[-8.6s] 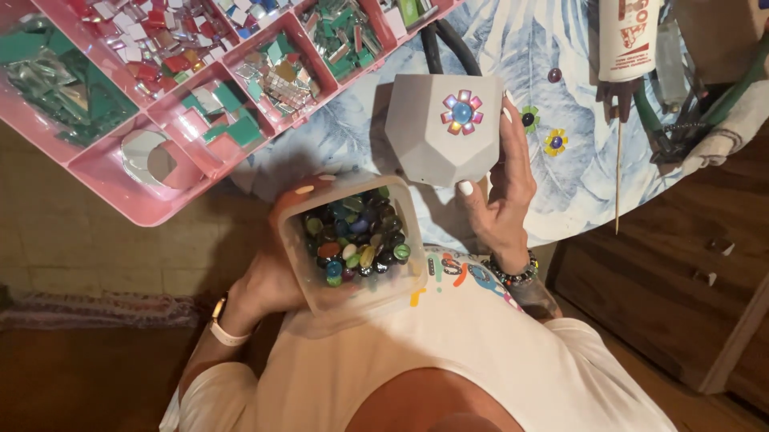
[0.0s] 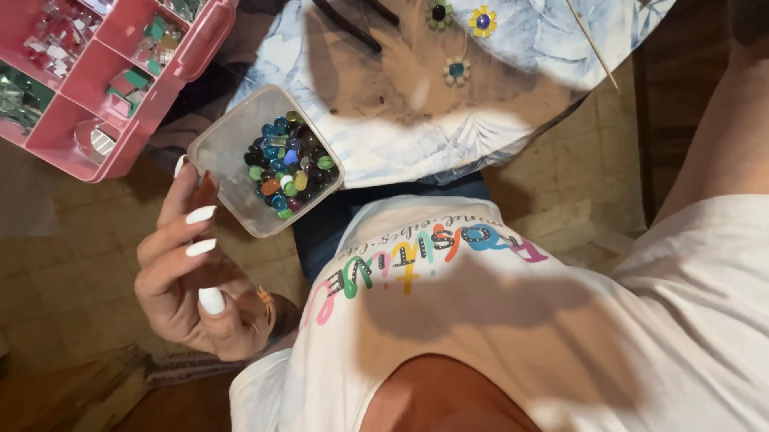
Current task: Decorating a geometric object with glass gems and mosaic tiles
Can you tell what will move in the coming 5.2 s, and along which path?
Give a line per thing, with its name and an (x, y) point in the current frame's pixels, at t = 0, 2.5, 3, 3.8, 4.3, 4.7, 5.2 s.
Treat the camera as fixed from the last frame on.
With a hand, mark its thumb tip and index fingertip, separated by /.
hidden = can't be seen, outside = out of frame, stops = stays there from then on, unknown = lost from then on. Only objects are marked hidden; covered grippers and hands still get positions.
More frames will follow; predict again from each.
grey geometric pot with red mosaic flower: hidden (344, 70) (354, 72) (360, 70) stops
left hand: (206, 300)/(204, 256) (183, 250)/(197, 220) (187, 232)/(203, 207) (175, 226)/(173, 201) (235, 206)/(223, 176) (278, 178)/(276, 157) (281, 178)/(280, 159)

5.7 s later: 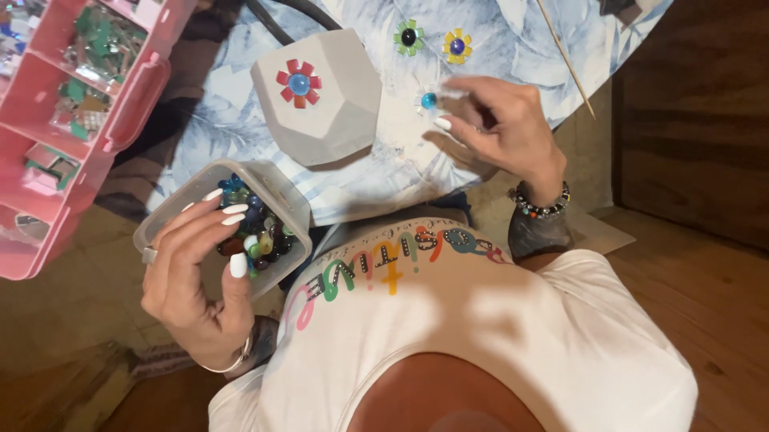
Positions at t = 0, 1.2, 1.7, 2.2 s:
left hand: (232, 263)/(233, 227) (59, 354)/(91, 272) (116, 331)/(58, 266) (280, 282)/(112, 229)
right hand: (448, 114)/(445, 82) (357, 117)/(343, 54) (352, 248)/(339, 240) (299, 263)/(277, 257)

